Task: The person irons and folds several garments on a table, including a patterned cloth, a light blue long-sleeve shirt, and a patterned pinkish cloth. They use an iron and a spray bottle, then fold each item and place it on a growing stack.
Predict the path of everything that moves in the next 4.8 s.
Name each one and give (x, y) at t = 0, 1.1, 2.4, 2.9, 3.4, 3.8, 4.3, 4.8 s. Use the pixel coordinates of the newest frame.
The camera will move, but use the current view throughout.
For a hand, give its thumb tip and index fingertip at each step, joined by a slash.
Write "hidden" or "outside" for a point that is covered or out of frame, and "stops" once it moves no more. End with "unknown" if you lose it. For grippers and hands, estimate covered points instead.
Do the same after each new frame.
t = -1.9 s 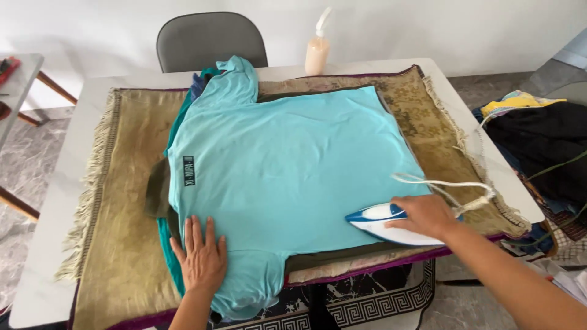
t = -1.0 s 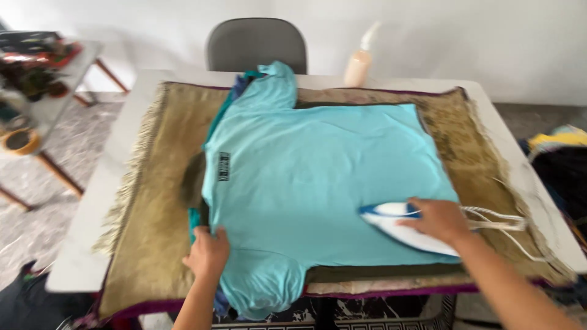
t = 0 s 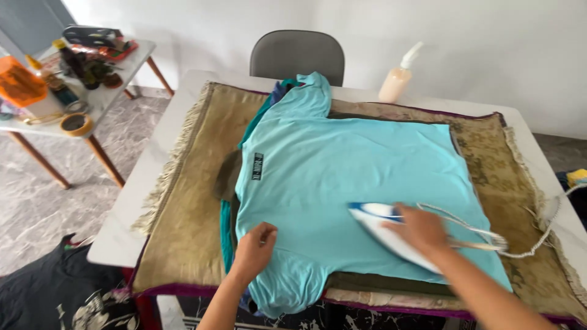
blue and white iron: (396, 233) (451, 232) stops
light blue long-sleeve shirt: (353, 188) (360, 200) (345, 192) (357, 189) (360, 186) (357, 185) (348, 185) (355, 173)
left hand: (273, 232)/(273, 230) (290, 252)/(297, 260) (276, 229)/(271, 222) (286, 199)/(283, 188) (356, 204)/(349, 188) (362, 195)/(356, 182) (364, 190)/(358, 178) (352, 183)/(346, 164)
right hand: (380, 225)/(395, 208) (320, 287)/(323, 300) (370, 192)/(363, 192) (402, 177)/(406, 172) (400, 189)/(404, 187) (404, 197)/(413, 198) (410, 143)/(414, 146) (407, 128)/(413, 123)

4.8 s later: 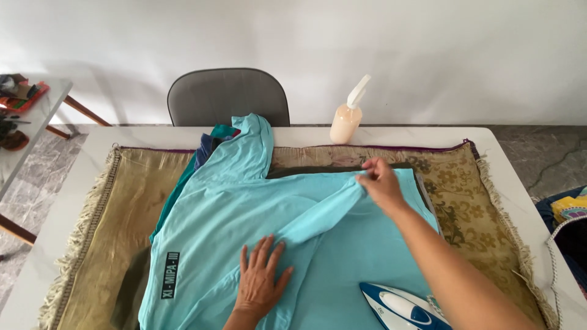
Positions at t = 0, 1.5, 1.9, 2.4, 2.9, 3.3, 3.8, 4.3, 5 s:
blue and white iron: (408, 312) (408, 312) (408, 312) (408, 312) (408, 312) (384, 328) (224, 304) (255, 317) (351, 256)
light blue long-sleeve shirt: (293, 252) (294, 253) (293, 252) (295, 256) (300, 258) (299, 267) (285, 267) stops
left hand: (290, 268)/(280, 242) outside outside/(282, 327) outside/(273, 271) (246, 291)/(228, 271) (204, 292)/(194, 286) (191, 285)/(190, 283) (187, 286)/(187, 284) (310, 302)/(283, 250)
right hand: (357, 178)/(364, 170) (386, 184)/(374, 168) (381, 187)/(399, 189) (388, 210)/(389, 186) (397, 289)/(405, 267) (376, 325)/(374, 290) (209, 294)/(217, 269) (245, 290)/(253, 262) (340, 227)/(354, 212)

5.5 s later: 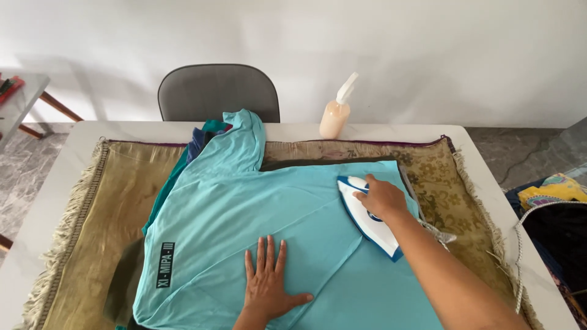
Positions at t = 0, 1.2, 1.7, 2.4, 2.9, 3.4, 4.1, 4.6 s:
blue and white iron: (371, 215) (346, 257) (380, 238) stops
light blue long-sleeve shirt: (284, 243) (284, 243) (284, 243) (262, 198) (293, 248) (313, 261) stops
left hand: (311, 302)/(278, 243) (271, 304)/(240, 252) (209, 200)/(205, 190) (205, 191)/(192, 179) (203, 197)/(192, 174) (205, 196)/(203, 187) (203, 182)/(200, 180) (206, 195)/(209, 183)
right hand: (354, 197)/(366, 180) (330, 242)/(338, 220) (294, 169)/(300, 162) (242, 111)/(242, 112) (352, 228)/(350, 228) (343, 257)/(357, 256) (352, 295)/(369, 312) (395, 302)/(412, 302)

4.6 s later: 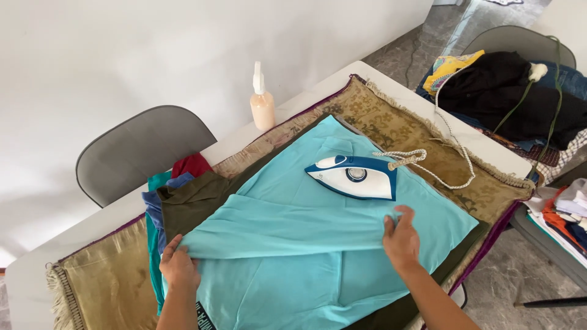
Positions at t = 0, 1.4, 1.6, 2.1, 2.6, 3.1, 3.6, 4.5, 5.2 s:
blue and white iron: (354, 177) (354, 177) (354, 177) (354, 177) (354, 177) (354, 177) (354, 177) (285, 220) (208, 245)
light blue long-sleeve shirt: (312, 234) (298, 235) stops
peach spray bottle: (262, 105) (290, 184) (326, 269) (412, 263) (292, 158) (233, 119) stops
left hand: (185, 248)/(181, 236) (144, 316)/(143, 314) outside outside (197, 279)/(198, 270) (214, 266)/(210, 262) (205, 267)/(194, 264) (169, 265)/(170, 260) (143, 286)/(145, 274)
right hand: (387, 220)/(398, 212) (251, 181)/(249, 176) (278, 284)/(276, 275) (359, 251)/(356, 232) (277, 136)/(285, 117) (217, 105)/(226, 87) (245, 127)/(246, 95) (268, 219)/(275, 199) (198, 253)/(199, 230)

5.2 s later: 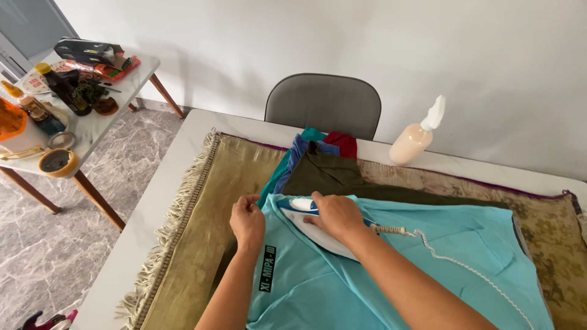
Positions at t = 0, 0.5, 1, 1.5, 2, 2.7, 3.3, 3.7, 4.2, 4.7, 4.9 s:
blue and white iron: (321, 225) (390, 289) outside outside (381, 233) (515, 272) (422, 240) (499, 274) (572, 313) outside outside
light blue long-sleeve shirt: (385, 270) (385, 270) (385, 270) (385, 270) (385, 270) (385, 270) (385, 270) (385, 270) (408, 268) (376, 268) (376, 268)
left hand: (250, 206)/(257, 198) (299, 242)/(304, 235) (363, 307)/(373, 300) (355, 301)/(361, 293) (337, 298)/(345, 287) (403, 318)/(402, 289) outside/(385, 323) outside (409, 167)/(410, 149) (367, 267)/(359, 245) (362, 267)/(356, 256)
right hand: (305, 221)/(319, 205) (370, 268)/(386, 252) outside outside/(454, 328) (358, 220)/(372, 210) (485, 249)/(504, 244) (398, 229)/(408, 212) (475, 249)/(496, 247) (542, 285)/(565, 297) outside (586, 284)/outside

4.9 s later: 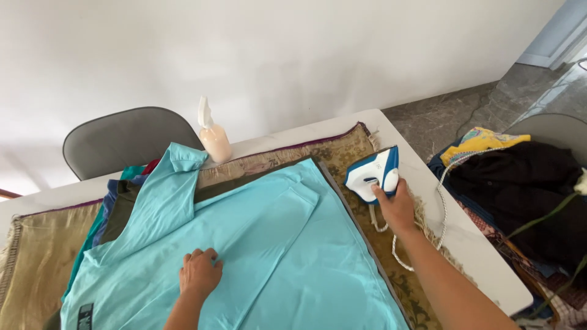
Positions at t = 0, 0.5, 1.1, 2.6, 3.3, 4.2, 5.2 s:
light blue long-sleeve shirt: (238, 257) (230, 281) (209, 290) (199, 257) (237, 262) (233, 259) (240, 253)
left hand: (220, 263)/(215, 256) (153, 309)/(150, 303) outside outside outside outside (189, 260)/(195, 257)
right hand: (373, 184)/(389, 179) (325, 308)/(329, 287) (384, 295)/(377, 279) (104, 213)/(105, 204) (312, 218)/(317, 218) (346, 254)/(361, 243) (339, 244)/(341, 228)

